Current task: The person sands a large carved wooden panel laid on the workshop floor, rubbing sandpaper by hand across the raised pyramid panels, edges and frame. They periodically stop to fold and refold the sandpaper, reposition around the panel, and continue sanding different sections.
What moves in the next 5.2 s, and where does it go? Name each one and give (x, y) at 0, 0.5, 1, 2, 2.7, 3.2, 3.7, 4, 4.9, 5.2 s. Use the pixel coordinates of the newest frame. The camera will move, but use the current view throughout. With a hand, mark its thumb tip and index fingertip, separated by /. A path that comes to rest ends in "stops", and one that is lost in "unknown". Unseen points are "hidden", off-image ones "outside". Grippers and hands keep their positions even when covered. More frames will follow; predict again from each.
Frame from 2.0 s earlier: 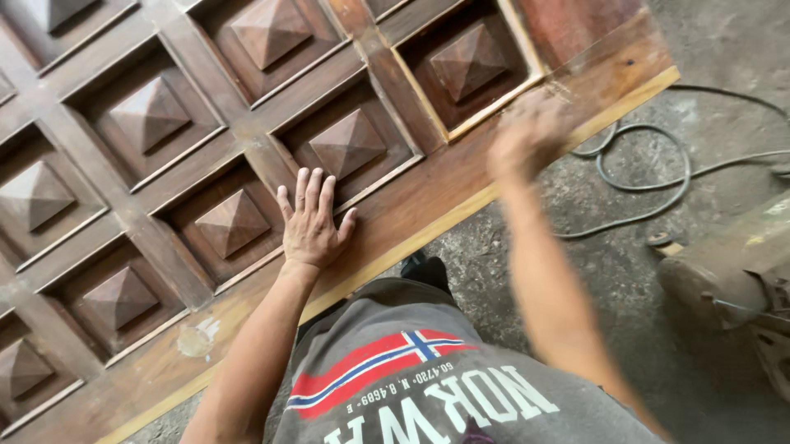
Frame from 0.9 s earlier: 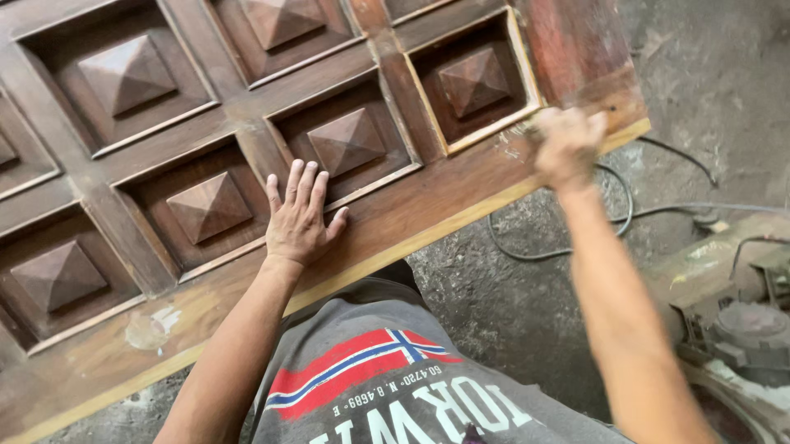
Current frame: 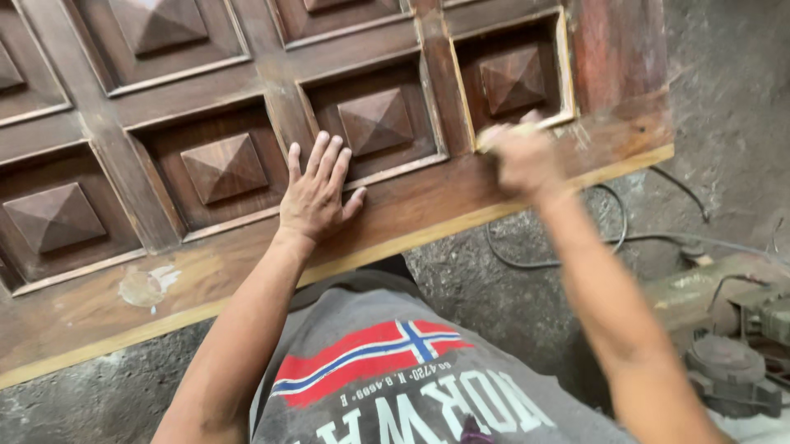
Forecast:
dark folded sandpaper: (496, 138) (531, 134) (558, 143) (489, 129) (445, 80) (552, 115) (548, 77) outside outside outside
left hand: (361, 192)/(344, 148) (357, 196)/(340, 151) (356, 192)/(339, 149) (370, 188)/(350, 149) (350, 183)/(333, 148) (400, 129)/(362, 94) (397, 136)/(362, 100) (397, 139)/(361, 104) (401, 141)/(366, 104) (405, 140)/(369, 103)
right hand: (521, 140)/(500, 133) (531, 141)/(516, 129) (523, 155)/(510, 148) (479, 120)/(473, 112) (447, 94)/(447, 60) (538, 108)/(546, 80) (533, 87)/(544, 57) outside outside outside

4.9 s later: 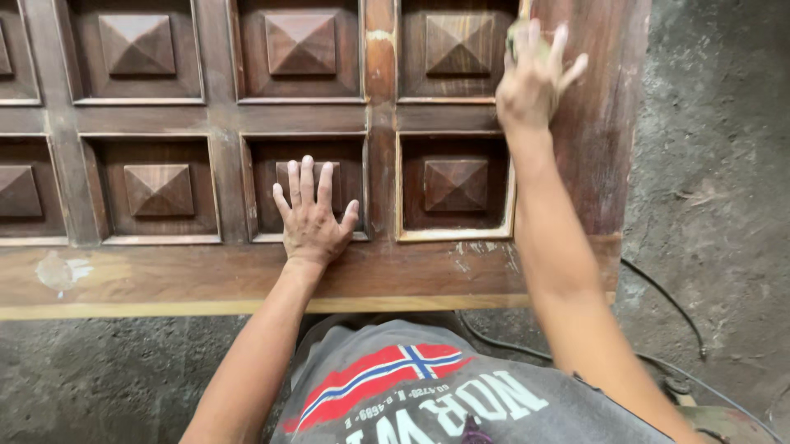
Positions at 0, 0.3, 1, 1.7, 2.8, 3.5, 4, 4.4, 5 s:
dark folded sandpaper: (521, 41) outside outside (508, 114) (414, 220) (555, 67) (563, 16) (563, 46) (559, 7)
left hand: (355, 204)/(327, 163) (357, 205)/(329, 163) (363, 205)/(334, 164) (356, 199)/(327, 158) (388, 236)/(384, 211) (386, 38)/outside (378, 43)/outside (376, 50)/outside (373, 47)/outside
right hand: (512, 55)/(516, 28) (528, 1)/outside outside (520, 97)/(518, 88) (415, 216)/(416, 209) (549, 51)/(561, 51) (551, 24)/(558, 34) (565, 24)/(565, 33) (555, 15)/(560, 29)

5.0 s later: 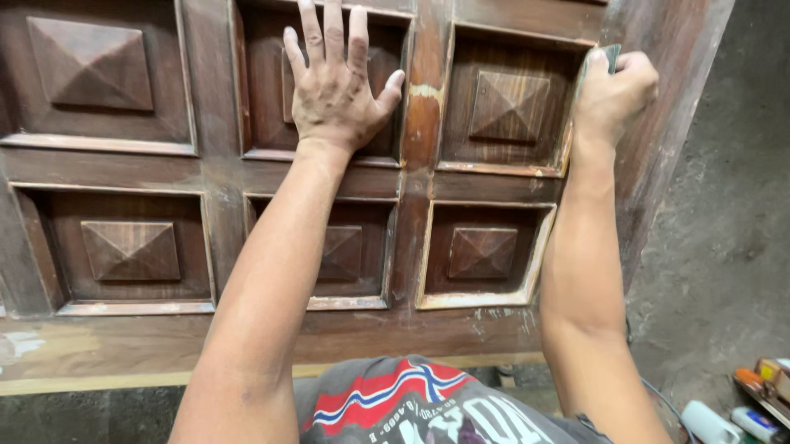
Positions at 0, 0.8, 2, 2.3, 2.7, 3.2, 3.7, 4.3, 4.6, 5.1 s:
dark folded sandpaper: (605, 59) (588, 94) (581, 139) (588, 114) (584, 116) (589, 63) (577, 120) (590, 87) (594, 70) (603, 70)
left hand: (398, 74)/(354, 5) (396, 76)/(354, 5) (379, 78)/(343, 10) (378, 77)/(342, 9) (378, 78)/(343, 10) (373, 76)/(340, 8) (378, 81)/(341, 11) (381, 77)/(345, 8) stops
right hand: (598, 66)/(601, 84) (600, 64)/(606, 74) (594, 100)/(605, 107) (591, 97)/(597, 103) (581, 105)/(586, 113) (583, 74)/(586, 79) (582, 95)/(582, 88) (593, 69)/(590, 66) (592, 67)/(593, 63) (612, 43)/(614, 53)

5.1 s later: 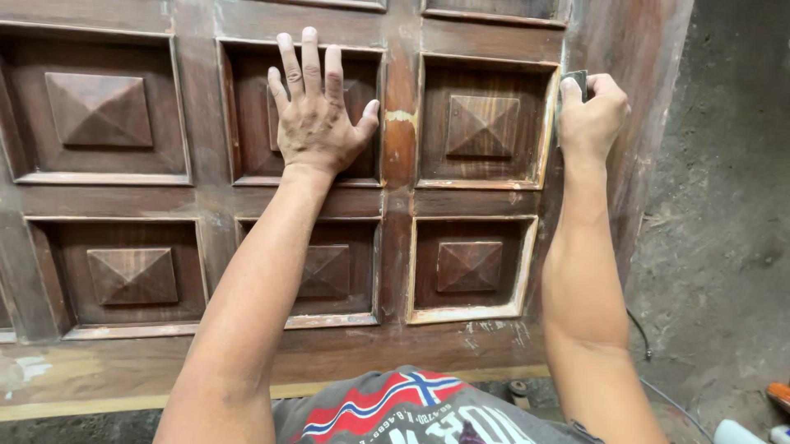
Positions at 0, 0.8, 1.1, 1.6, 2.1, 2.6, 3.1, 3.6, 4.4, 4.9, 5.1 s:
dark folded sandpaper: (575, 86) (567, 99) (569, 95) (568, 78) (564, 113) (555, 151) (567, 115) (481, 42) (517, 325) (300, 367) (222, 420)
left hand: (369, 106)/(330, 46) (368, 101)/(329, 42) (369, 103)/(329, 44) (367, 104)/(328, 45) (372, 105)/(330, 43) (365, 109)/(326, 48) (364, 107)/(325, 48) (372, 109)/(329, 49) (358, 146)/(335, 96) (291, 405)/(273, 351) (228, 433)/(233, 413)
right hand: (581, 61)/(583, 70) (569, 68)/(582, 75) (567, 70)/(581, 74) (565, 70)/(579, 82) (563, 70)/(577, 76) (552, 138)/(562, 143) (558, 113)/(569, 113) (484, 41)/(488, 41) (508, 311)/(518, 311) (301, 358)/(288, 353) (216, 413)/(200, 408)

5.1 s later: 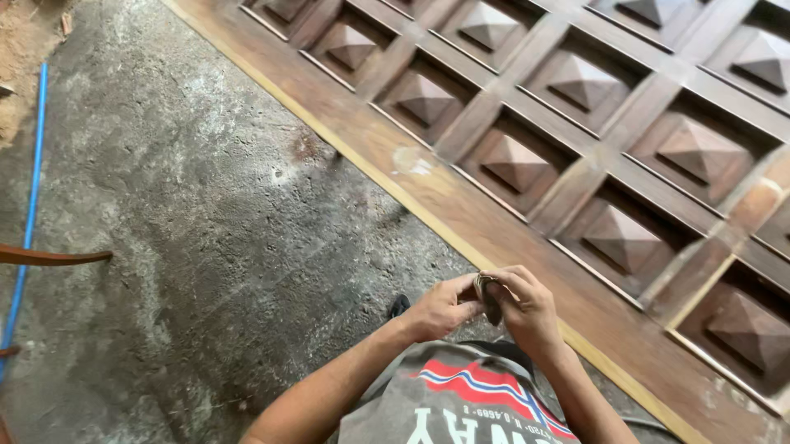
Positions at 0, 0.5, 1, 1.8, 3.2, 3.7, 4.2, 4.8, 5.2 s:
dark folded sandpaper: (488, 296) (360, 278) (296, 216) (251, 85) (216, 32) (212, 0) outside (216, 6) outside
left hand: (482, 309)/(490, 301) (358, 290)/(354, 280) (296, 226)/(289, 212) (247, 93)/(263, 94) (215, 40)/(222, 41) outside outside (209, 6)/(213, 16) outside/(148, 1)
right hand: (494, 287)/(488, 275) (363, 266)/(359, 257) (300, 220)/(301, 205) (256, 77)/(257, 64) (285, 44)/(300, 19) (284, 46)/(296, 19) (281, 43)/(293, 16) (280, 45)/(291, 17) (273, 39)/(284, 13)

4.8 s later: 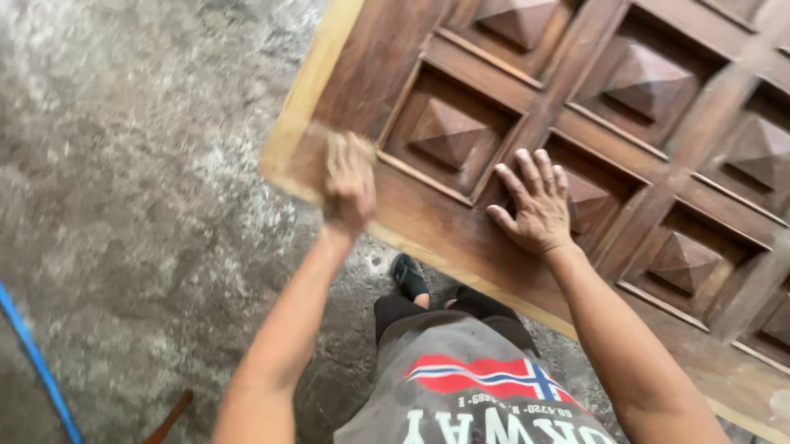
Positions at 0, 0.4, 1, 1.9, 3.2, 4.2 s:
dark folded sandpaper: (351, 150) (242, 146) (282, 174) (272, 74) (328, 196) (212, 150)
left hand: (345, 156)/(345, 163) (236, 156)/(252, 177) (261, 182)/(263, 174) (247, 80)/(254, 79) (442, 31)/(473, 13) (318, 157)/(346, 148)
right hand: (491, 211)/(501, 168) (481, 207)/(492, 166) (374, 218)/(394, 187) (270, 95)/(278, 71) (319, 179)/(338, 196) (210, 146)/(208, 146)

